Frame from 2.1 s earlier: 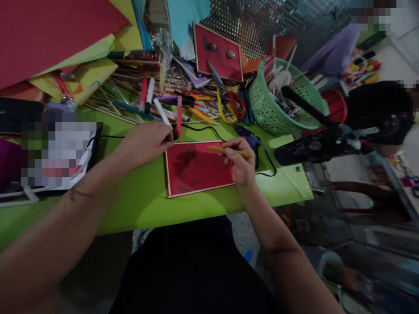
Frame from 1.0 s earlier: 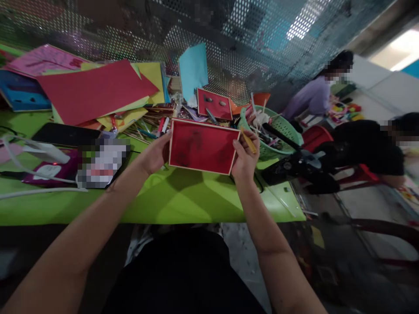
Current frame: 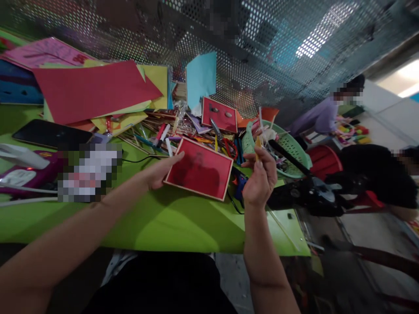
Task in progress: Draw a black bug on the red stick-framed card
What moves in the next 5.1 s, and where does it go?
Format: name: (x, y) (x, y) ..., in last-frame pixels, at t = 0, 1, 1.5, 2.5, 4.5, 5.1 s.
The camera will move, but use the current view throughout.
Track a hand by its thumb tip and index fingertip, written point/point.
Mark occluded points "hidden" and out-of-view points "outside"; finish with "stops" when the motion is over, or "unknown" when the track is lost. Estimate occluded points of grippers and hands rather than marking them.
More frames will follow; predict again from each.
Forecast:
red stick-framed card with dark drawing: (199, 168) (194, 191) (191, 201) stops
yellow marker: (259, 147) (254, 148) (249, 152) (260, 159) (290, 159) (294, 170)
stack of colored paper with red top sheet: (95, 92) (95, 92) (95, 92) (96, 83) hidden (181, 90)
right hand: (256, 161)/(255, 150) (253, 163)/(250, 153) (245, 162)/(250, 149) (261, 168)/(264, 156) (289, 168)/(292, 157) (295, 179)/(296, 168)

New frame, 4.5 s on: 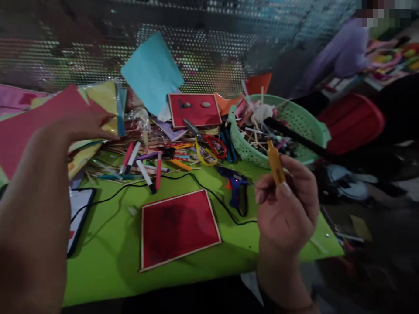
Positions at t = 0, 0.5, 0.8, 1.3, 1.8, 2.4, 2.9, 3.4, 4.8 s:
yellow marker: (276, 165) (288, 175) (280, 187) (265, 196) (266, 197) (266, 197) (269, 197) (268, 197) (265, 206)
bunch of yellow- and red-handled scissors: (204, 146) (204, 146) (204, 146) (204, 146) (202, 142) (205, 145) (205, 128) (198, 105) hidden
red stick-framed card with pebbles: (194, 110) (194, 110) (195, 105) (196, 100) (195, 106) stops
right hand: (276, 180)/(278, 162) (291, 190)/(291, 172) (286, 201)/(285, 184) (274, 211)/(272, 193) (276, 210)/(269, 194) (275, 209)/(272, 192) (278, 209)/(266, 194) (279, 222)/(266, 194) (286, 227)/(249, 201)

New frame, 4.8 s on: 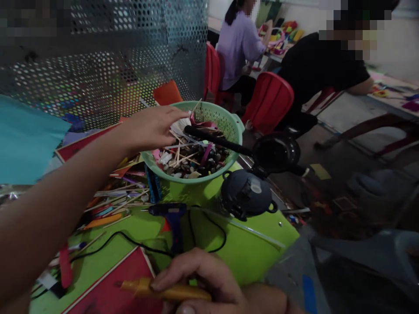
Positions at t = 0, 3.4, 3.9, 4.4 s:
left hand: (174, 133)/(187, 117) (196, 167)/(209, 152) (194, 177)/(204, 148) (175, 151)/(186, 140)

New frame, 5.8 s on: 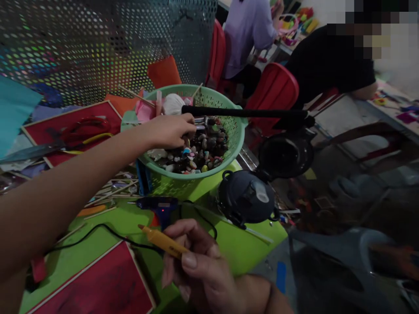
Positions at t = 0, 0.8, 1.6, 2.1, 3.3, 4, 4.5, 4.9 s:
yellow marker: (165, 243) (160, 250) (159, 255) (161, 254) (160, 259) (164, 259) stops
left hand: (184, 142)/(189, 143) (188, 156)/(198, 155) (195, 146)/(190, 144) (192, 135)/(195, 134) (168, 139)/(161, 140) (174, 127)/(176, 132) (173, 143)/(175, 141) (181, 131)/(182, 131)
right hand: (180, 256)/(163, 238) (179, 264)/(156, 244) (178, 272)/(157, 247) (180, 268)/(151, 246) (178, 276)/(152, 251) (182, 274)/(155, 254) (179, 277)/(159, 254) (182, 279)/(162, 255)

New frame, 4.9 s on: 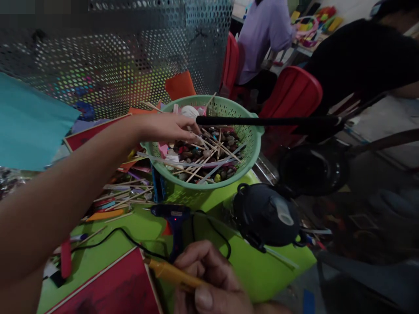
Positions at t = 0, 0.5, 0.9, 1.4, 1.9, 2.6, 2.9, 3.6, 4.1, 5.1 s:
yellow marker: (175, 277) (181, 267) (192, 235) (176, 226) (116, 229) (127, 237) (118, 244) (122, 242) (103, 268) (78, 306)
left hand: (195, 140)/(196, 139) (182, 145)/(186, 147) (99, 193)/(120, 175) outside/(44, 240) outside (43, 271)/(56, 260) (44, 265)/(47, 256) outside/(60, 309) outside/(32, 311) outside/(59, 312)
right hand: (195, 302)/(174, 268) (192, 286)/(181, 263) (186, 266)/(182, 248) (164, 261)/(168, 239) (82, 277)/(105, 239) (103, 272)/(115, 251) (96, 280)/(109, 254) (106, 274)/(112, 255) (81, 306)/(95, 278) outside/(76, 310)

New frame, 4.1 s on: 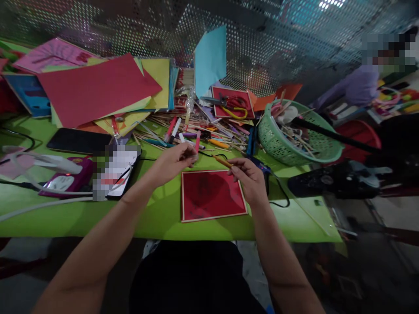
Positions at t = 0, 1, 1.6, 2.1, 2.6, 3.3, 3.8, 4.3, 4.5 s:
yellow marker: (224, 162) (217, 169) (229, 143) hidden hidden hidden (219, 145) stops
white marker with black tip: (182, 139) (182, 139) (182, 139) (182, 139) (182, 139) (215, 136) (228, 161) (288, 165) (260, 179)
black marker cap: (191, 159) (191, 159) (191, 159) (191, 159) (191, 159) (198, 151) (207, 163) (204, 157) (193, 157)
pink marker: (198, 141) (198, 141) (198, 141) (198, 143) (204, 139) (207, 144) stops
translucent yellowish marker cap: (195, 157) (207, 167) hidden hidden hidden hidden hidden hidden hidden
left hand: (199, 157)/(193, 158) (213, 169)/(206, 167) (181, 135)/(182, 140) (182, 136)/(183, 143) (177, 134)/(178, 139) (204, 154)/(200, 158) (209, 168)/(205, 170) (204, 162)/(193, 167) (195, 162)/(188, 163)
right hand: (230, 167)/(228, 162) (222, 168)/(218, 170) (232, 147)/(226, 142) (194, 143)/(201, 146) (206, 145)/(206, 144) (203, 149)/(209, 146) (220, 153)/(223, 161) (287, 146)/(276, 154) (263, 174)/(261, 175)

